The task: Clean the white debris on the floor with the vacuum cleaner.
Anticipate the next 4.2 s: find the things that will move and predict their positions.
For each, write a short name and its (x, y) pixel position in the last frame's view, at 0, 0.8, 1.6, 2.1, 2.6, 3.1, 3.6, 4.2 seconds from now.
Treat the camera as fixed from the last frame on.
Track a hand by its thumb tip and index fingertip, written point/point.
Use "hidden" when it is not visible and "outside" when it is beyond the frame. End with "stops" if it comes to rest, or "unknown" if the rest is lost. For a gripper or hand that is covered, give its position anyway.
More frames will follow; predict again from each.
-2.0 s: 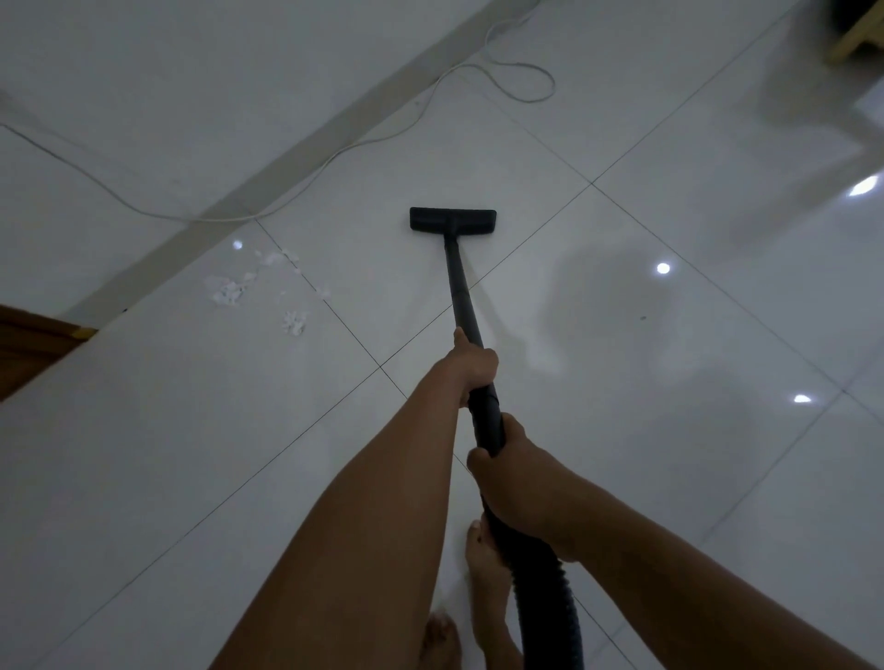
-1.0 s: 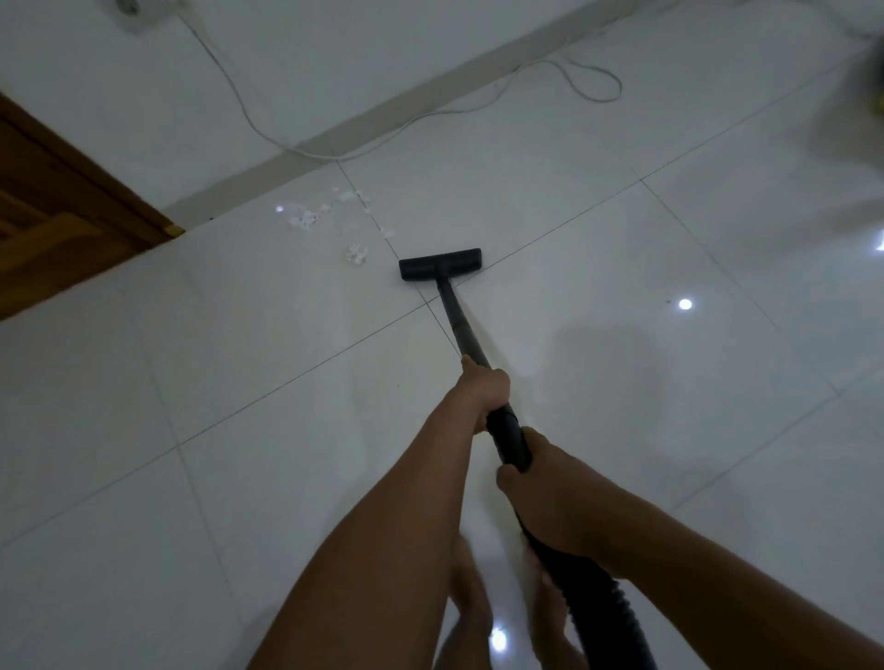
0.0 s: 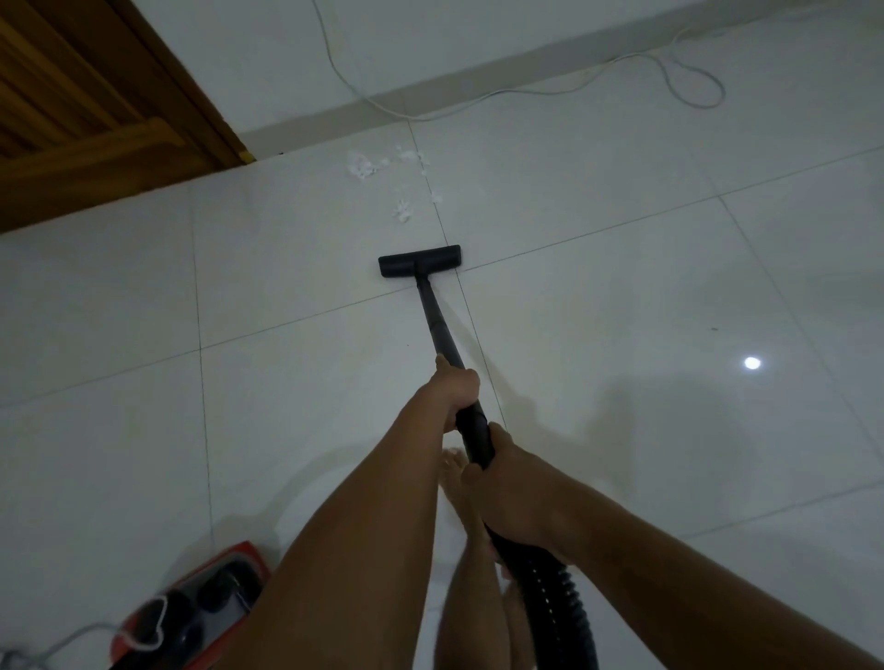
black vacuum tube with hose and floor nozzle: (449, 352) (420, 225) (398, 162) (394, 147) (413, 138) (442, 129) (446, 106) (434, 131)
left hand: (469, 381)/(441, 354) (443, 260)/(417, 245) (423, 198)/(396, 189) (414, 179)/(390, 171) (436, 185)/(418, 181) (461, 173)/(438, 164) (462, 144)/(440, 136) (450, 170)/(431, 159)
right hand: (462, 464)/(471, 424) (435, 289)/(453, 262) (413, 213)/(422, 199) (407, 188)/(419, 179) (414, 165)/(423, 177) (447, 155)/(451, 162) (449, 141)/(456, 142) (430, 171)/(441, 174)

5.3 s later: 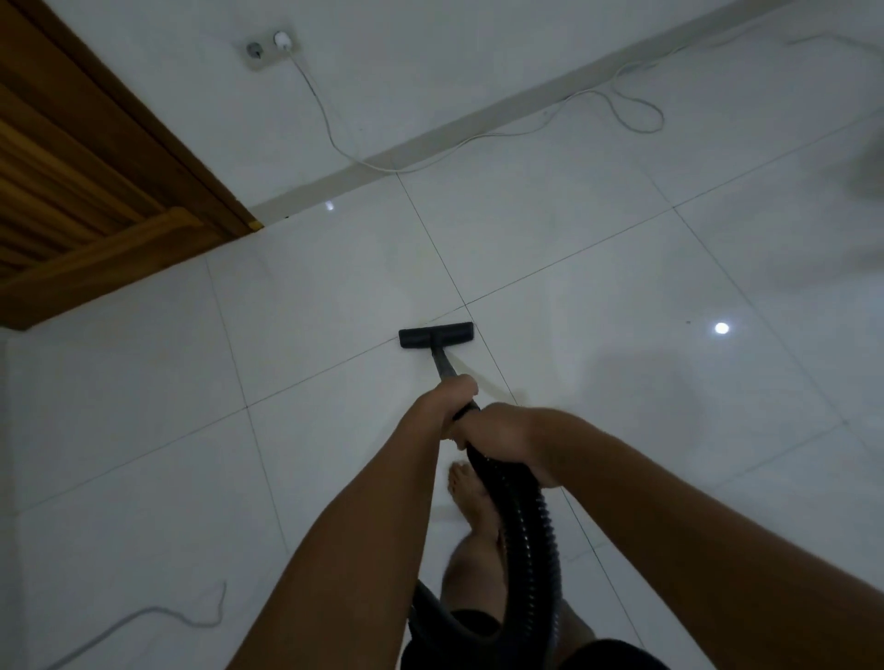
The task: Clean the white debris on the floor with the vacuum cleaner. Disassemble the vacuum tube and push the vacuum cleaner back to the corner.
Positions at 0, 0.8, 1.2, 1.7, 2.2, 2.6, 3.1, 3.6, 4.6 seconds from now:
black vacuum tube with hose and floor nozzle: (456, 394) (197, 648) outside outside (186, 587) (238, 553) (274, 596) (282, 587) (279, 595)
left hand: (472, 392)/(472, 403) outside/(198, 625) outside outside/(229, 610) (226, 611)/(214, 610) (221, 602)/(211, 580) (268, 637)/(260, 606) (272, 662)/(278, 648) (308, 648)/(299, 635)
right hand: (460, 435)/(465, 460) (200, 570)/(184, 596) outside outside outside/(293, 611) (273, 576)/(295, 539) (283, 594)/(301, 563) (274, 609)/(287, 580) (272, 616)/(285, 586)

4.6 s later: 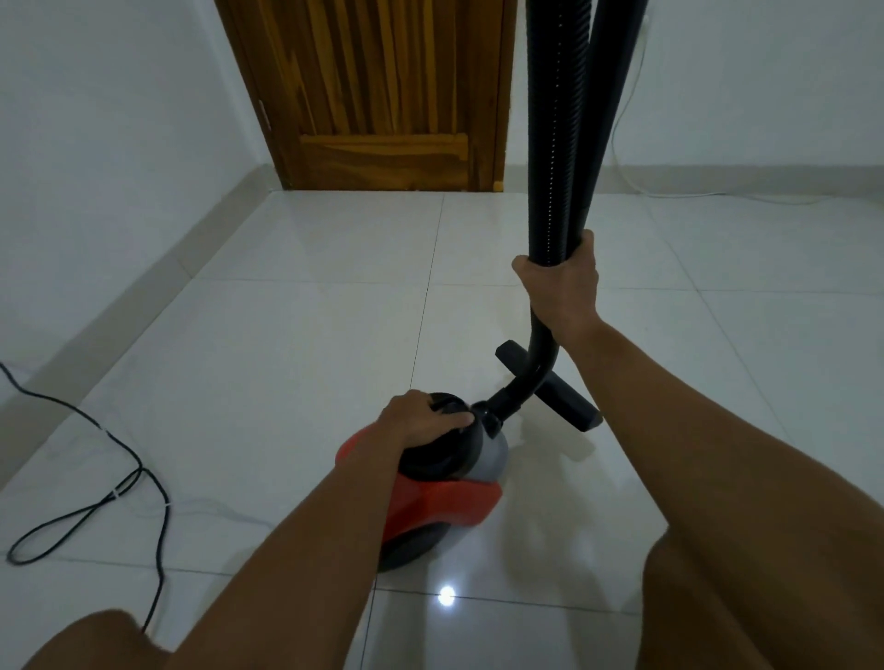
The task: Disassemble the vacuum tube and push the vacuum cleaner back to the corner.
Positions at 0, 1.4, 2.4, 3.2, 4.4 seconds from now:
black vacuum tube with hose and floor nozzle: (555, 228) hidden outside outside (248, 80)
red and black vacuum cleaner body: (428, 477) hidden outside outside (195, 1)
left hand: (471, 414)/(443, 421) outside outside outside (257, 153)/(254, 164)

